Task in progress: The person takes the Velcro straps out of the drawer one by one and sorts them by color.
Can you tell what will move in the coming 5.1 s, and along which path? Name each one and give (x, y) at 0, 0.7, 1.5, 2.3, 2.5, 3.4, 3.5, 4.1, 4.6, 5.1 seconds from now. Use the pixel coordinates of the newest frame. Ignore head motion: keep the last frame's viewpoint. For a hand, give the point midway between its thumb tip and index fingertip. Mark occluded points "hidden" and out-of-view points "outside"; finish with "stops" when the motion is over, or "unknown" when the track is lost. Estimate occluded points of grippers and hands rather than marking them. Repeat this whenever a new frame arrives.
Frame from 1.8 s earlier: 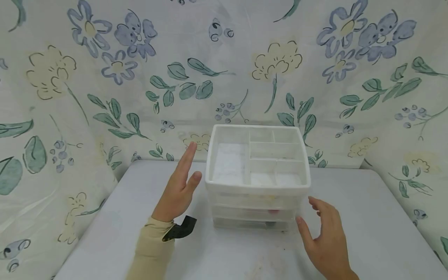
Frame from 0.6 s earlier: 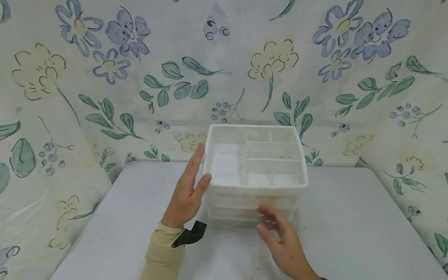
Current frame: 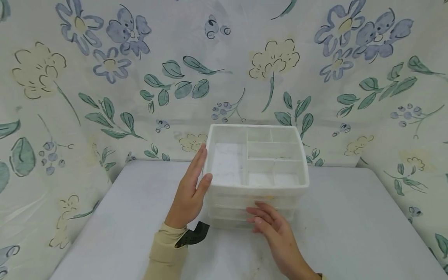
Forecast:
clear plastic drawer: (253, 201) (253, 201) (253, 206) (254, 210) (254, 212) (255, 217) stops
right hand: (243, 207) (242, 206) (242, 215) (244, 222) (244, 224) (244, 236) (243, 238) (239, 248) (250, 242) (262, 222)

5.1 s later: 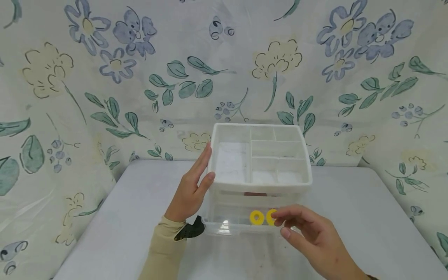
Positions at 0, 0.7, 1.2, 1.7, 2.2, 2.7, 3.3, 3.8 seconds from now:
yellow Velcro strap roll: (273, 217) (273, 217) (273, 217) (273, 217) (275, 218) (275, 217) (276, 211) (278, 208)
right hand: (266, 218) (267, 195) (260, 206) (261, 215) (262, 218) (262, 218) (265, 213) (266, 208)

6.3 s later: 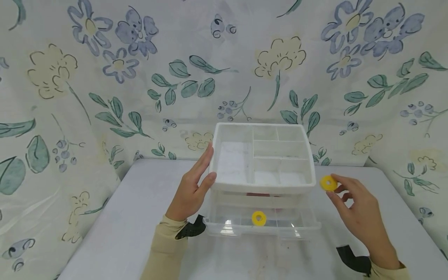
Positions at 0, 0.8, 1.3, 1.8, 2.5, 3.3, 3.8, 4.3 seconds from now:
yellow Velcro strap roll: (328, 184) (324, 188) (321, 194) (319, 198) (318, 201) stops
right hand: (316, 183) (312, 188) (309, 194) (307, 197) (306, 201) (307, 199) (311, 191) (312, 187)

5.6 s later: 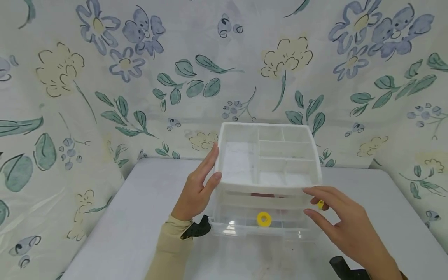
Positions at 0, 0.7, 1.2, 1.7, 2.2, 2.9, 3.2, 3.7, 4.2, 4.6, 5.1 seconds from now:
yellow Velcro strap roll: (264, 219) (264, 219) (264, 219) (264, 219) (267, 220) (266, 218) (269, 218) (277, 213) (286, 207) (296, 203) (311, 202)
right hand: (293, 201) (264, 207) (257, 214) (250, 219) (252, 220) (253, 218) (255, 218) (264, 214) (273, 207) (283, 205) (298, 202)

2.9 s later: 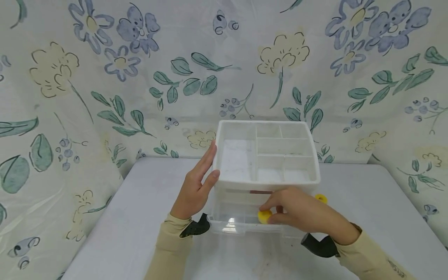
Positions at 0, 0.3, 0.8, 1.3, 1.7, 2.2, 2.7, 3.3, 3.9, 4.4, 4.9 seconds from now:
yellow Velcro strap roll: (265, 215) (267, 215) (276, 210) (284, 204) (294, 200) (309, 199) (321, 196) (331, 191) (335, 186) (337, 185) (338, 188)
right hand: (251, 216) (253, 216) (262, 212) (270, 204) (281, 202) (296, 199) (310, 198) (318, 191) (322, 185) (325, 185) (326, 188)

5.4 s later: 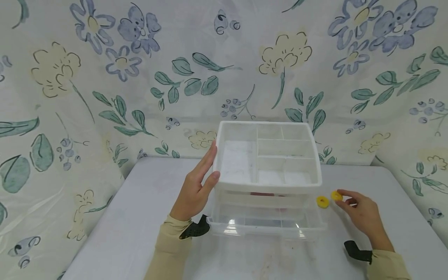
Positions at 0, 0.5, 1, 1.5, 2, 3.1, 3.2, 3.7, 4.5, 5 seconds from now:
right hand: (324, 196) (323, 198) (324, 200) (324, 201) (326, 200) (323, 185) (322, 186) (313, 197) (281, 224) (266, 239)

